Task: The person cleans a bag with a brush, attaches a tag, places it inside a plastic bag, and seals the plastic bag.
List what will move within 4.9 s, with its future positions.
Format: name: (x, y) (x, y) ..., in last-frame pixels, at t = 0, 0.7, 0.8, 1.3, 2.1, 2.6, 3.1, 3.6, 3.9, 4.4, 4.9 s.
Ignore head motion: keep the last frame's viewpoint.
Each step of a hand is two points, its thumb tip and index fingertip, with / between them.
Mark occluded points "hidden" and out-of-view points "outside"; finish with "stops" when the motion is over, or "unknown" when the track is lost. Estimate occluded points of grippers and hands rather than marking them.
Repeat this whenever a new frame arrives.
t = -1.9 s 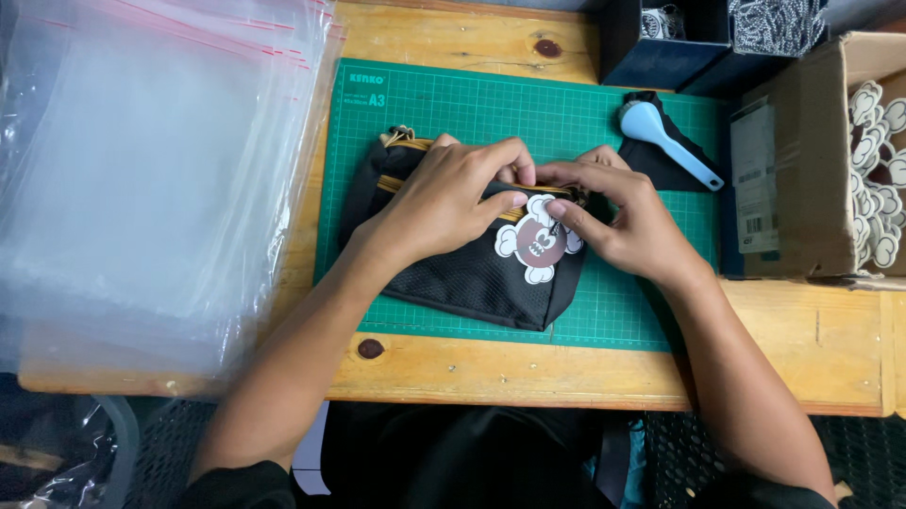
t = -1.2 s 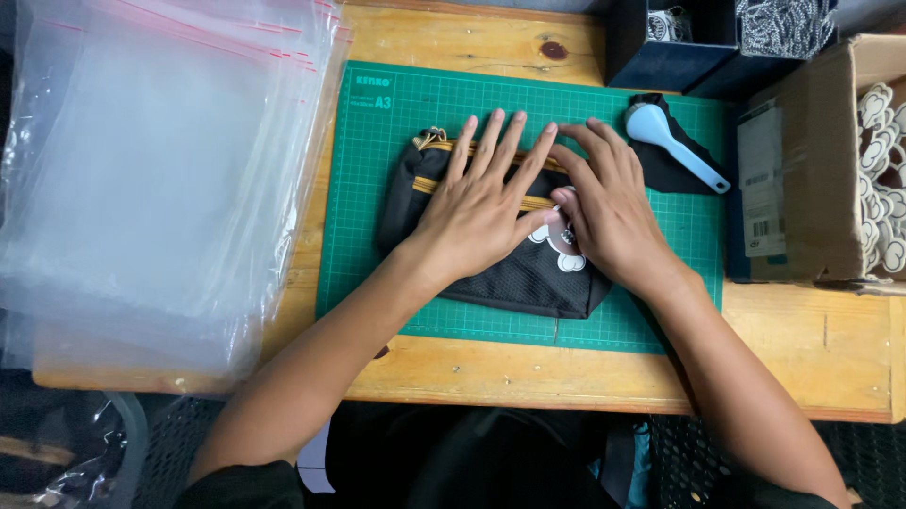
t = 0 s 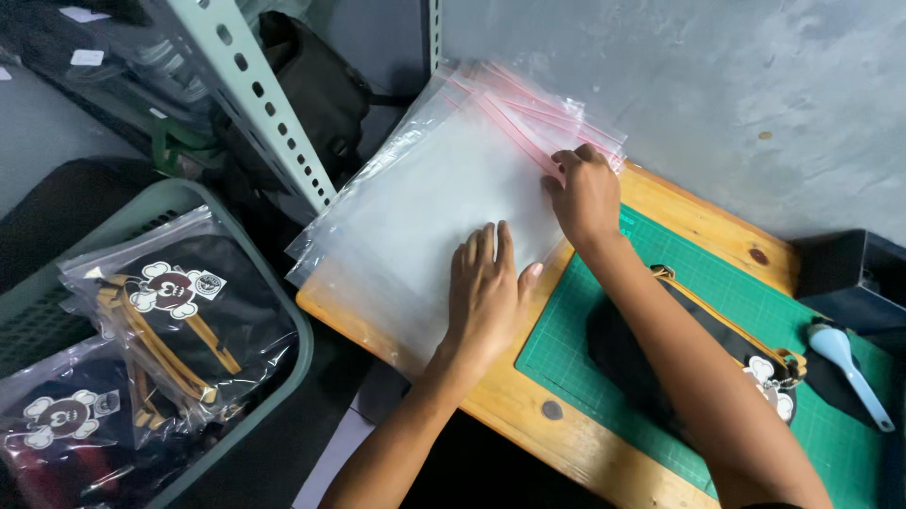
black pouch with tan zippers: (679, 361) (679, 361) (679, 361) (679, 361) (679, 361) (679, 361) (706, 402) (759, 398) (752, 392) (720, 396) (687, 360)
brown and white cartoon tag: (769, 387) (769, 387) (769, 387) (769, 387) (769, 387) (769, 387) (804, 440) (884, 460) (861, 446) (815, 439) (759, 417)
clear zip plastic bag: (432, 226) (583, 146) (662, 156) (725, 245) (735, 240) (772, 240) (767, 212) (821, 232) (853, 248) (768, 270) (753, 270)
left hand: (537, 268)/(503, 227) (611, 281)/(614, 238) (659, 294)/(660, 265) (733, 323)/(707, 307) (713, 324)/(701, 322) (716, 273)/(741, 264) (684, 278)/(717, 249) (698, 304)/(746, 287) (708, 309)/(771, 311) (709, 347)/(751, 341) (735, 374)/(771, 369)
right hand: (550, 181)/(556, 164) (658, 210)/(697, 172) (692, 252)/(712, 224) (681, 314)/(668, 340) (731, 315)/(711, 323) (710, 332)/(700, 333) (717, 348)/(723, 332) (774, 332)/(746, 311) (776, 318)/(772, 280) (746, 329)/(745, 309) (739, 311)/(752, 299)

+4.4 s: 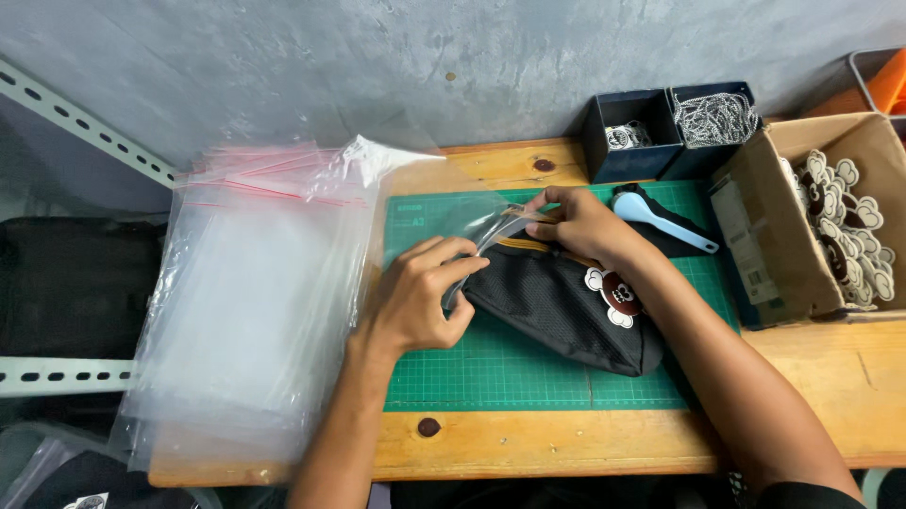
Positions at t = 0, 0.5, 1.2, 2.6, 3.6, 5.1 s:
black pouch with tan zippers: (559, 297) (531, 279) (517, 267) (460, 228) (453, 246) (456, 243)
brown and white cartoon tag: (619, 294) (591, 296) (574, 288) (507, 240) (503, 249) (511, 237)
clear zip plastic bag: (432, 212) (441, 211) (464, 212) (430, 199) (471, 244) (476, 237)
left hand: (461, 295)/(488, 266) (501, 298)/(526, 273) (586, 373)/(519, 267) (506, 315)/(505, 238) (564, 360)/(580, 297) (550, 307)/(546, 309)
right hand: (530, 234)/(525, 215) (533, 215)/(536, 198) (547, 234)/(544, 208) (553, 234)/(529, 211) (556, 230)/(560, 217) (629, 123)/(629, 124)

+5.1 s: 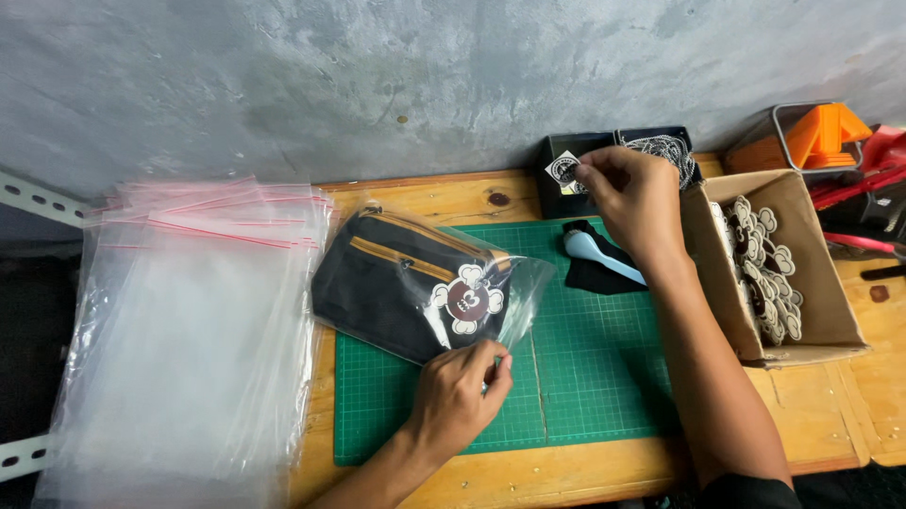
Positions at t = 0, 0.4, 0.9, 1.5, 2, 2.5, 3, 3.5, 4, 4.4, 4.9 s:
black pouch with tan zippers: (411, 286) (405, 288) (383, 296) (383, 293) (381, 293) (404, 288) (410, 282) stops
brown and white cartoon tag: (467, 298) (461, 298) (454, 303) (449, 300) (446, 302) (465, 300) (453, 262) stops
clear zip plastic bag: (432, 287) (426, 291) (405, 295) (404, 294) (404, 293) (427, 290) stops
small square logo sticker: (563, 168) (544, 297) (431, 297) (426, 304) (408, 297) (420, 294) (416, 279) (415, 277) (416, 275) (417, 277) (420, 282)
left hand: (507, 358)/(503, 361) (490, 344)/(487, 348) (498, 356)/(494, 362) (496, 354)/(495, 364) (497, 357)/(493, 363) (539, 400)/(512, 364) (503, 359)/(509, 357) (511, 348)/(497, 370) (514, 348)/(506, 365) (517, 355)/(503, 374) (518, 361)/(504, 384)
right hand: (579, 171)/(580, 169) (565, 301)/(560, 294) (474, 330)/(449, 304) (463, 330)/(447, 333) (456, 334)/(431, 304) (538, 312)/(512, 298) (544, 312)/(514, 280) (524, 344)/(522, 366) (520, 342)/(525, 357) (517, 351)/(528, 363) (525, 338)/(526, 347)

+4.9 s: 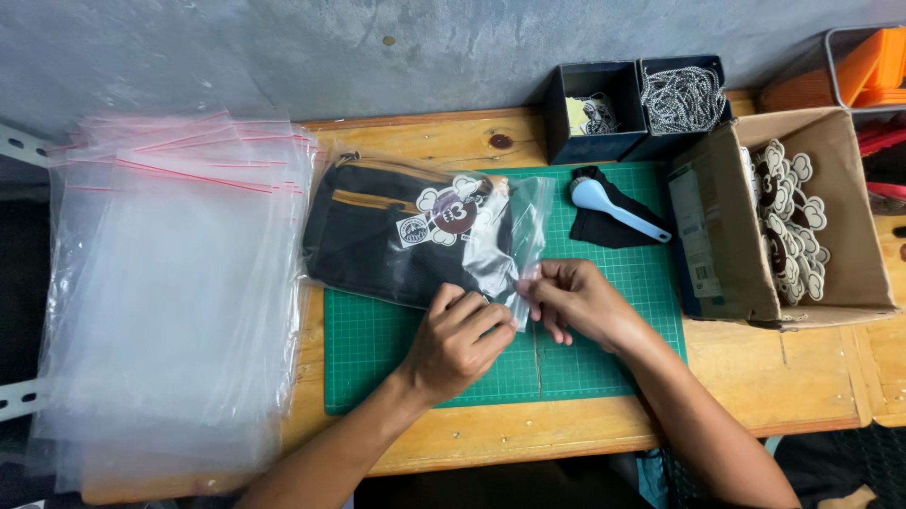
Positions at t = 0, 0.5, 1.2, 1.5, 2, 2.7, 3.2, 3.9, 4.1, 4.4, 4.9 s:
black pouch with tan zippers: (408, 233) (413, 238) (419, 245) (422, 251) (421, 276) stops
brown and white cartoon tag: (453, 211) (461, 217) (470, 225) (472, 230) (472, 249) (453, 249) (449, 247) (447, 249) (449, 249) (448, 249) (464, 246)
clear zip plastic bag: (428, 238) (431, 244) (437, 252) (440, 256) (442, 277) (438, 269) stops
small square logo sticker: (413, 230) (420, 237) (426, 244) (431, 249) hidden hidden hidden hidden hidden hidden (427, 277)
left hand: (516, 317)/(501, 339) (518, 327)/(503, 352) (529, 337)/(510, 357) (534, 343)/(513, 363) (505, 306)/(497, 279) (452, 266)/(429, 205) (452, 266)/(429, 210) (454, 267)/(427, 212) stops
right hand: (525, 291)/(527, 301) (534, 277)/(538, 286) (542, 246)/(552, 273) (549, 242)/(553, 264) (548, 240)/(560, 203) (448, 284)/(449, 220) (449, 286)/(446, 227) (445, 290)/(438, 233) (440, 296)/(438, 232) (445, 291)/(439, 233) (470, 268)/(469, 214)

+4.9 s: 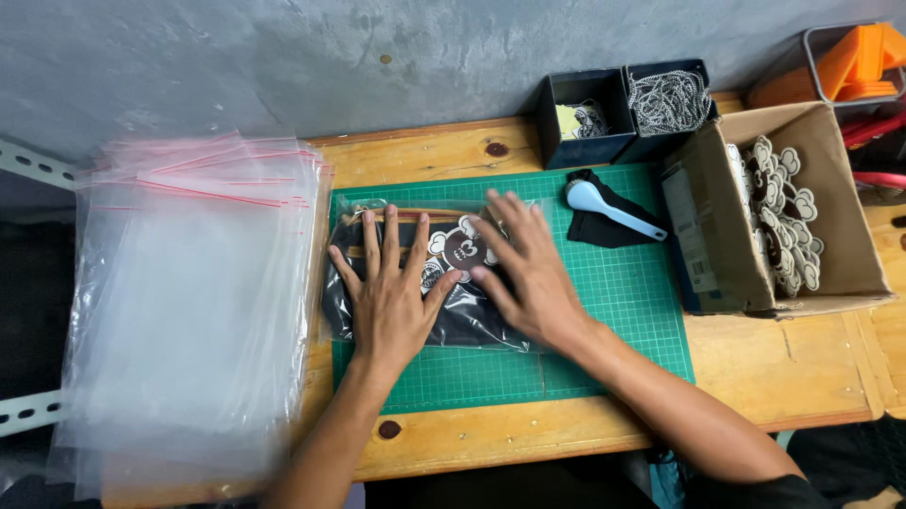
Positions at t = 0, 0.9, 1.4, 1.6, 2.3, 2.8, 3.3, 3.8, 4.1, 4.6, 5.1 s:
light blue brush: (610, 209) (610, 209) (610, 209) (610, 209) (610, 209) (600, 206) (507, 246) (531, 224) (593, 204) (591, 202) (596, 222)
black cloth: (606, 223) (606, 223) (606, 223) (606, 223) (606, 223) (591, 221) (492, 285) (446, 279) (400, 249) (477, 289) (384, 304)
left hand: (461, 274)/(425, 217) (473, 291)/(446, 236) (471, 291)/(444, 233) (472, 293)/(446, 234) (472, 293)/(446, 233) (471, 292)/(445, 235) (480, 312)/(479, 272) (431, 270)/(420, 279) (337, 260)/(362, 257) (479, 300)/(476, 283) (461, 300)/(430, 240)
right hand: (470, 270)/(467, 218) (547, 197)/(547, 221) (535, 229)/(540, 254) (537, 223)/(541, 254) (536, 226)/(543, 248) (604, 218)/(618, 182) (505, 263)/(495, 247) (528, 237)/(525, 228) (590, 214)/(601, 206) (587, 206)/(613, 181) (462, 298)/(474, 220)

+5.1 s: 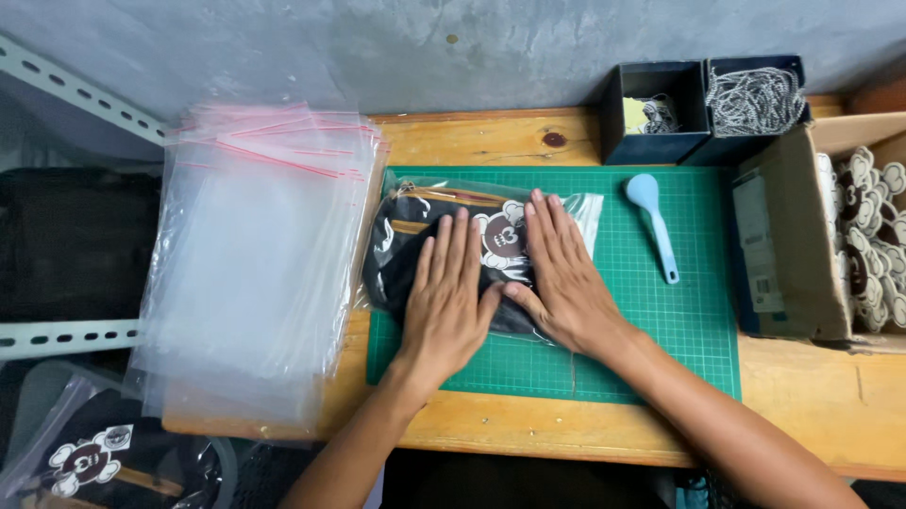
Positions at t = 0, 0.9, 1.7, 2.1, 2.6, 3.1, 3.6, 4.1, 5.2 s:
brown and white cartoon tag: (503, 236) (501, 229) (508, 227) (517, 223) (512, 222) (513, 224) (511, 227) (515, 230) (512, 220)
small square logo sticker: hidden (468, 250) (473, 248) (482, 242) (485, 245) (488, 249) (486, 253) (484, 258) hidden
black cloth: (422, 276) (363, 274) (390, 211) (417, 181) (440, 194) (447, 199) (425, 204) (399, 244) (525, 270)
left hand: (500, 286)/(476, 222) (454, 276)/(402, 221) (405, 240)/(396, 205) (457, 199)/(433, 160) (501, 237)/(479, 185) (487, 224)/(490, 189) (490, 249)/(450, 195) (455, 294)/(414, 236) (489, 271)/(477, 212)
right hand: (501, 284)/(524, 207) (515, 272)/(525, 202) (518, 273)/(529, 203) (523, 269)/(538, 201) (526, 271)/(537, 201) (523, 271)/(537, 199) (521, 273)/(547, 193) (526, 273)/(548, 193) (460, 361)/(476, 277)

